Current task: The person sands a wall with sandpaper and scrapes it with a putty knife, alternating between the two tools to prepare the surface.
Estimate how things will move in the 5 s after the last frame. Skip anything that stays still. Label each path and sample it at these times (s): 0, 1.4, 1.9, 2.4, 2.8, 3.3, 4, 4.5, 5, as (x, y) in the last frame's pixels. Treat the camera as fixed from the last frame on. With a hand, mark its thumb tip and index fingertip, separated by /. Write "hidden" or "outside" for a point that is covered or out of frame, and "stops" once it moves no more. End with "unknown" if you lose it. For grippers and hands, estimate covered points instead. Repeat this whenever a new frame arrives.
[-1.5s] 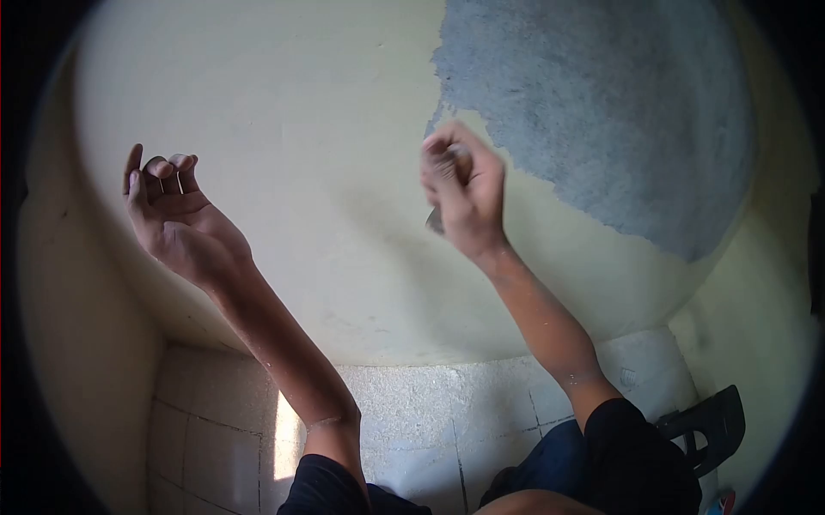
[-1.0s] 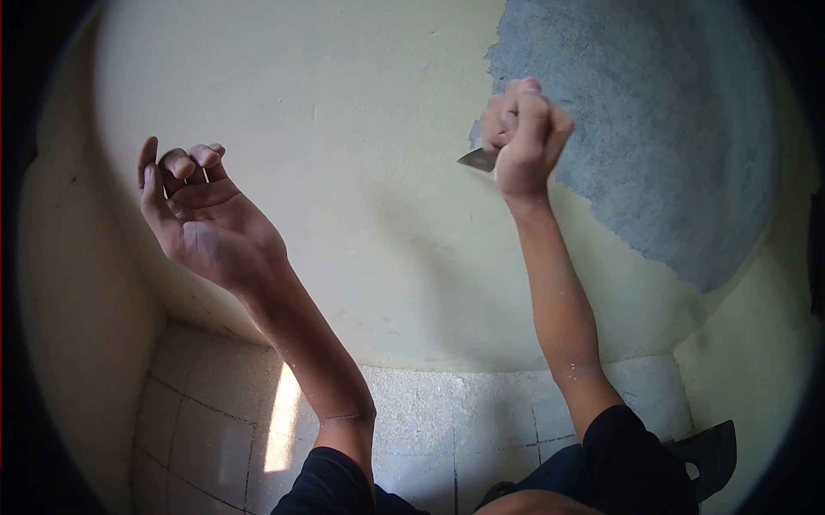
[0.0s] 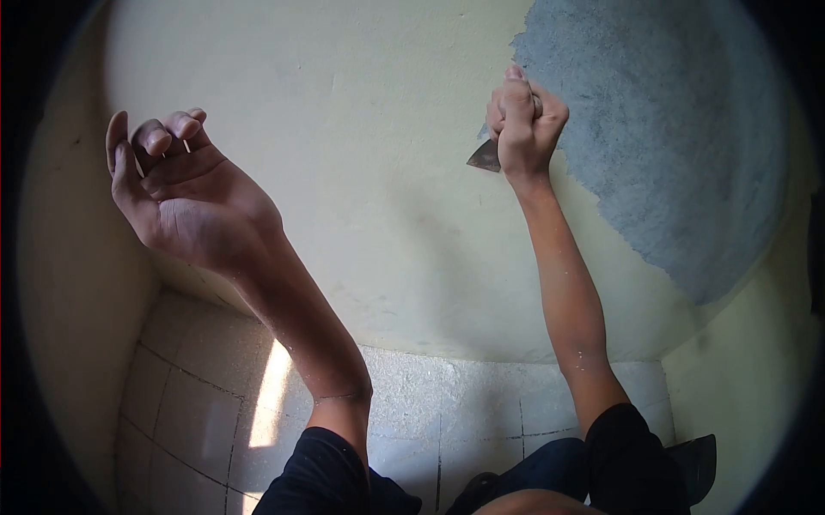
metal putty knife: (491, 152) (608, 254) (606, 263) (603, 269) (638, 272) (617, 262) (542, 141) (487, 176) (577, 97)
left hand: (125, 154)/(128, 113) (143, 138)/(176, 98) unknown
right hand: (512, 73)/(513, 126) (545, 298)/(568, 318) (534, 321)/(558, 330) (526, 334)/(554, 336) (581, 320)/(599, 330) (547, 297)/(570, 316) (579, 61)/(559, 120) (493, 103)/(502, 146) (628, 47)/(611, 91)

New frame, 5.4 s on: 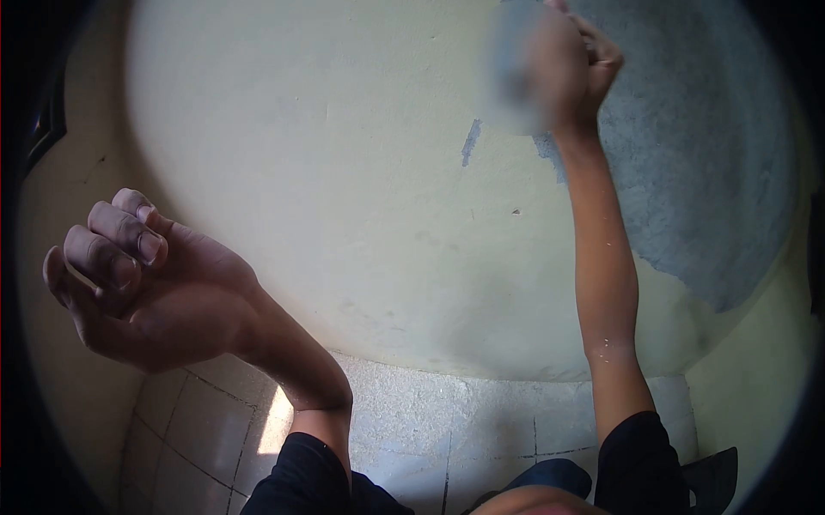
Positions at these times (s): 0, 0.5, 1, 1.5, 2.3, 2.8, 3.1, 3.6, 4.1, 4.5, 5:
metal putty knife: (521, 85) (495, 108) (492, 107) (516, 70) (497, 121) (498, 111) (500, 108) (481, 125) (487, 125) (472, 166) (469, 152)
left hand: (89, 286)/(108, 291) (83, 275)/(116, 292) (85, 277)/(112, 286) (90, 277)/(113, 291) (82, 285)/(107, 304) (75, 286)/(96, 309) (71, 297)/(95, 317) (70, 289)/(91, 302) (70, 286)/(92, 301) (77, 281)/(102, 298) (82, 286)/(102, 304)
right hand: (554, 14)/(558, 74) (517, 33)/(529, 87) (517, 38)/(527, 85) outside/(587, 42) (511, 45)/(526, 96) (521, 41)/(535, 97) (529, 38)/(537, 99) (475, 62)/(502, 110) (498, 62)/(514, 116) (469, 95)/(489, 139) (485, 91)/(499, 141)

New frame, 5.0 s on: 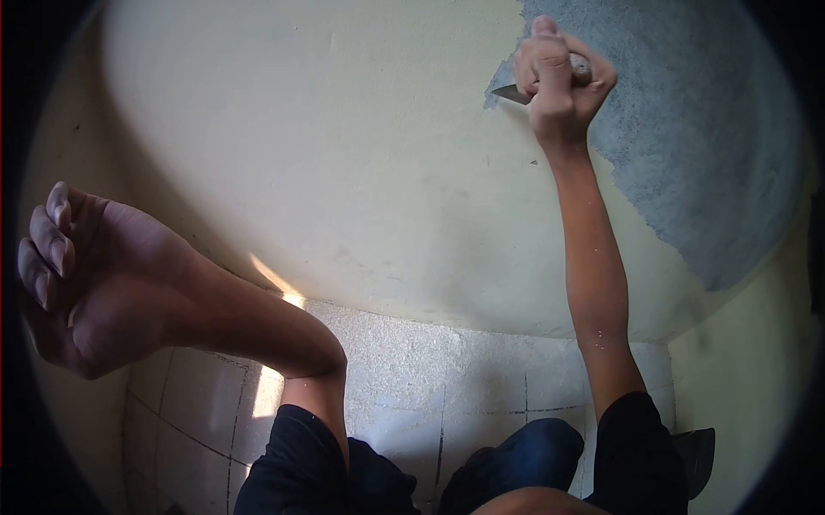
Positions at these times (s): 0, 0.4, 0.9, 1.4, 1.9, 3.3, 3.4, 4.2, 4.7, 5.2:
metal putty knife: (516, 93) (539, 78) (579, 50) (598, 29) (576, 35) outside outside (588, 21) outside (545, 43)
left hand: (43, 290)/(64, 308) (38, 297)/(63, 315) (51, 295)/(73, 311) (40, 297)/(66, 316) (37, 291)/(64, 298) (441, 37)/(468, 3) (437, 42)/(462, 9) (435, 41)/(460, 14) (432, 45)/(459, 12) (432, 47)/(461, 15)
right hand: (545, 28)/(550, 86) (584, 20)/(584, 80) outside/(645, 44) outside/(670, 35) outside/(613, 45) unknown

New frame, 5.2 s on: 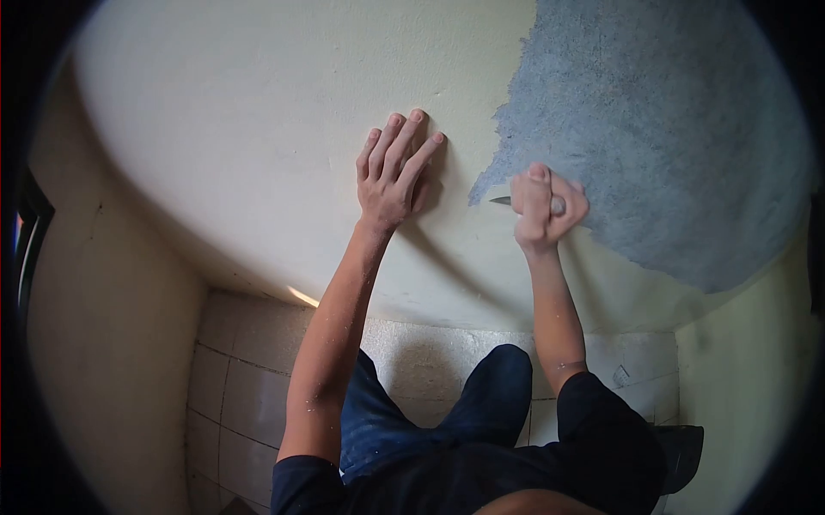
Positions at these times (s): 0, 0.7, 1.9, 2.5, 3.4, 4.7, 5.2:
metal putty knife: (508, 201) (499, 195) (523, 207) (489, 208) (490, 212) (528, 198) (607, 207)
left hand: (418, 165)/(440, 137) (422, 160)/(439, 130) (427, 164)/(442, 135) (435, 173)/(444, 139) (422, 162)/(439, 136) stops
right hand: (541, 172)/(536, 205) (526, 190)/(528, 226) (550, 246)/(553, 270) (517, 228)/(519, 255) (523, 239)/(523, 263) (562, 196)/(580, 219) (637, 200)/(631, 229)

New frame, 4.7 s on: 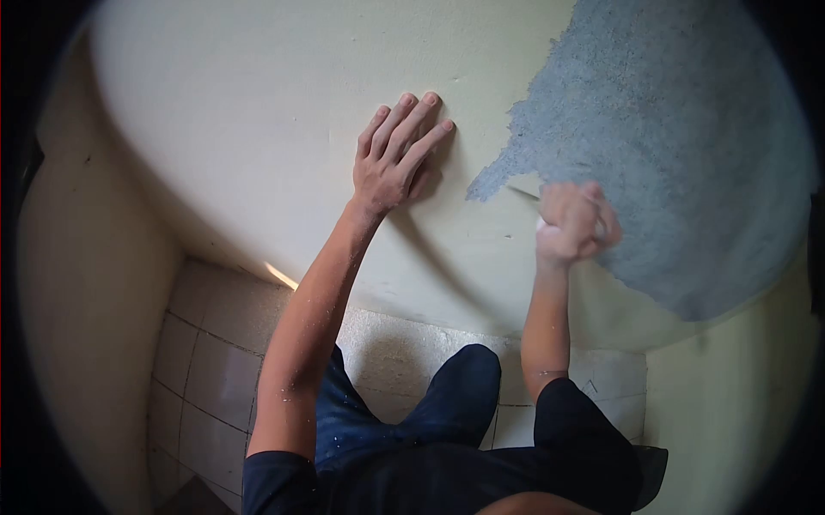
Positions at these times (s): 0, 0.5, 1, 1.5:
metal putty knife: (532, 198) (613, 218) (568, 195) (585, 193)
right hand: (567, 202)/(582, 227) (644, 215)/(633, 243) (615, 194)/(598, 231) (617, 205)/(601, 231)

